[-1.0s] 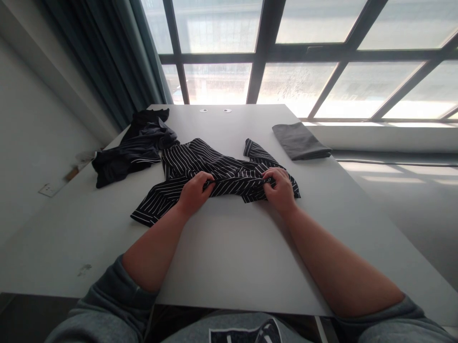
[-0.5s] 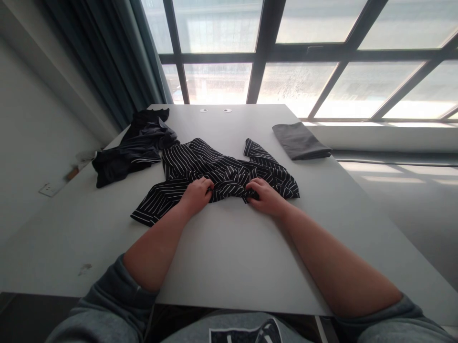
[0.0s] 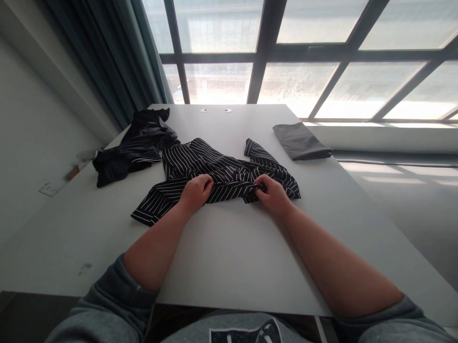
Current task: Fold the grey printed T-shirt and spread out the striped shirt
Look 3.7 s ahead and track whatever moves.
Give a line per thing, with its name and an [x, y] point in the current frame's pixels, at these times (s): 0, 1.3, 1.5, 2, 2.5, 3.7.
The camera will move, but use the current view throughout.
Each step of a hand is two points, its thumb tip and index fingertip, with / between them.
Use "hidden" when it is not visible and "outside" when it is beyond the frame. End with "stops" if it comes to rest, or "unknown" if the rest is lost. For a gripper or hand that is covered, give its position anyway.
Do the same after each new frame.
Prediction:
left hand: [212, 183]/[213, 184] [210, 183]/[210, 180] [209, 182]/[209, 181] [211, 185]/[211, 183] [211, 180]/[210, 181] [207, 178]/[207, 176]
right hand: [258, 190]/[257, 186] [251, 193]/[252, 191] [253, 193]/[255, 191] [255, 187]/[253, 187] [262, 181]/[260, 180] [260, 184]/[260, 182]

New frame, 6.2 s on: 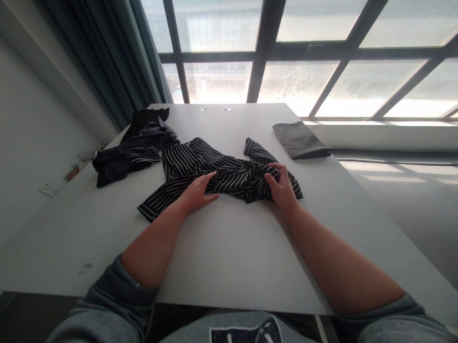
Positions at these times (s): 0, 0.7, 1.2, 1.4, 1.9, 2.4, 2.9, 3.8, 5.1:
black shirt with white stripes: [221, 173] [219, 174] [217, 174] [216, 174] [215, 175] [215, 176] [214, 177] [211, 175] [211, 173]
left hand: [218, 195]/[216, 173] [206, 183]/[209, 176] [192, 176]/[190, 166] [180, 177]/[178, 159] [197, 180]/[202, 171] [205, 180]/[199, 187] [205, 186]/[199, 184] [231, 200]/[233, 199] [229, 201]/[229, 196]

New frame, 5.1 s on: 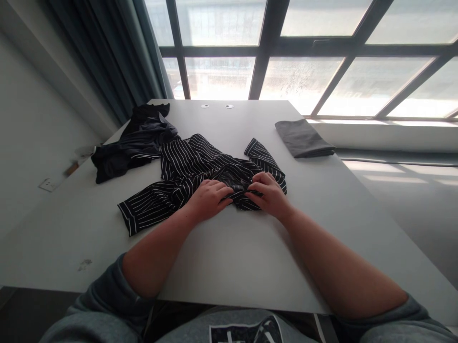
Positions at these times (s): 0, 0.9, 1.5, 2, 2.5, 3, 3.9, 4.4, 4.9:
left hand: [230, 199]/[230, 194] [217, 189]/[215, 189] [227, 197]/[230, 197] [225, 195]/[228, 195] [226, 191]/[224, 195] [215, 185]/[215, 177] [211, 184]/[210, 180] [209, 185]/[206, 187] [211, 181]/[205, 190]
right hand: [246, 192]/[249, 190] [248, 190]/[248, 190] [241, 199]/[241, 199] [247, 194]/[245, 191] [254, 191]/[247, 189] [256, 196]/[245, 195] [257, 193]/[247, 195] [261, 187]/[251, 179] [256, 192]/[249, 189]

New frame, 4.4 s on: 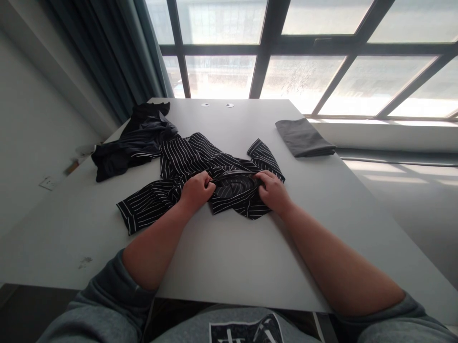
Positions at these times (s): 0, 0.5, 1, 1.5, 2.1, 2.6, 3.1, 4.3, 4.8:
left hand: [209, 184]/[206, 186] [211, 180]/[205, 189] [213, 185]/[211, 184] [207, 181]/[212, 181] [201, 180]/[205, 177] [213, 180]/[214, 178] [221, 196]/[219, 189] [215, 179]/[214, 176] [214, 183]/[214, 183]
right hand: [261, 186]/[251, 178] [255, 191]/[249, 188] [252, 198]/[244, 194] [257, 187]/[252, 184] [248, 192]/[254, 193] [260, 179]/[258, 176] [261, 186]/[256, 187] [253, 181]/[254, 185] [255, 185]/[253, 183]

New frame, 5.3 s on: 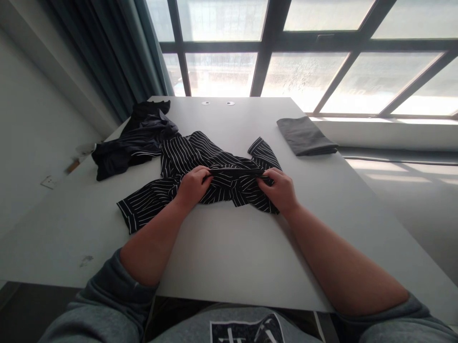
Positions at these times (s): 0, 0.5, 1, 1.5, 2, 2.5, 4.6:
left hand: [211, 176]/[211, 177] [211, 177]/[212, 170] [208, 173]/[209, 170] [218, 184]/[215, 182] stops
right hand: [259, 178]/[262, 179] [259, 177]/[260, 172] [267, 177]/[269, 172] [255, 180]/[255, 178] stops

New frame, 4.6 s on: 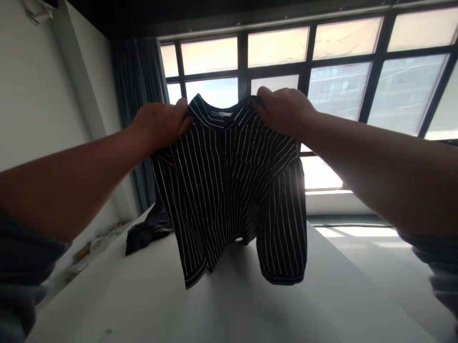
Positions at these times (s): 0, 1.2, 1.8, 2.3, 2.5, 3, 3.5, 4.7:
black shirt with white stripes: [230, 186] [235, 261] [238, 291] [237, 286] [235, 282] [234, 270] stops
left hand: [195, 121]/[181, 109] [208, 172]/[206, 168] [222, 227]/[218, 223] [218, 236]/[213, 229] [219, 233]/[214, 228] unknown
right hand: [251, 102]/[266, 100] [252, 150]/[256, 149] [238, 223]/[242, 215] unknown

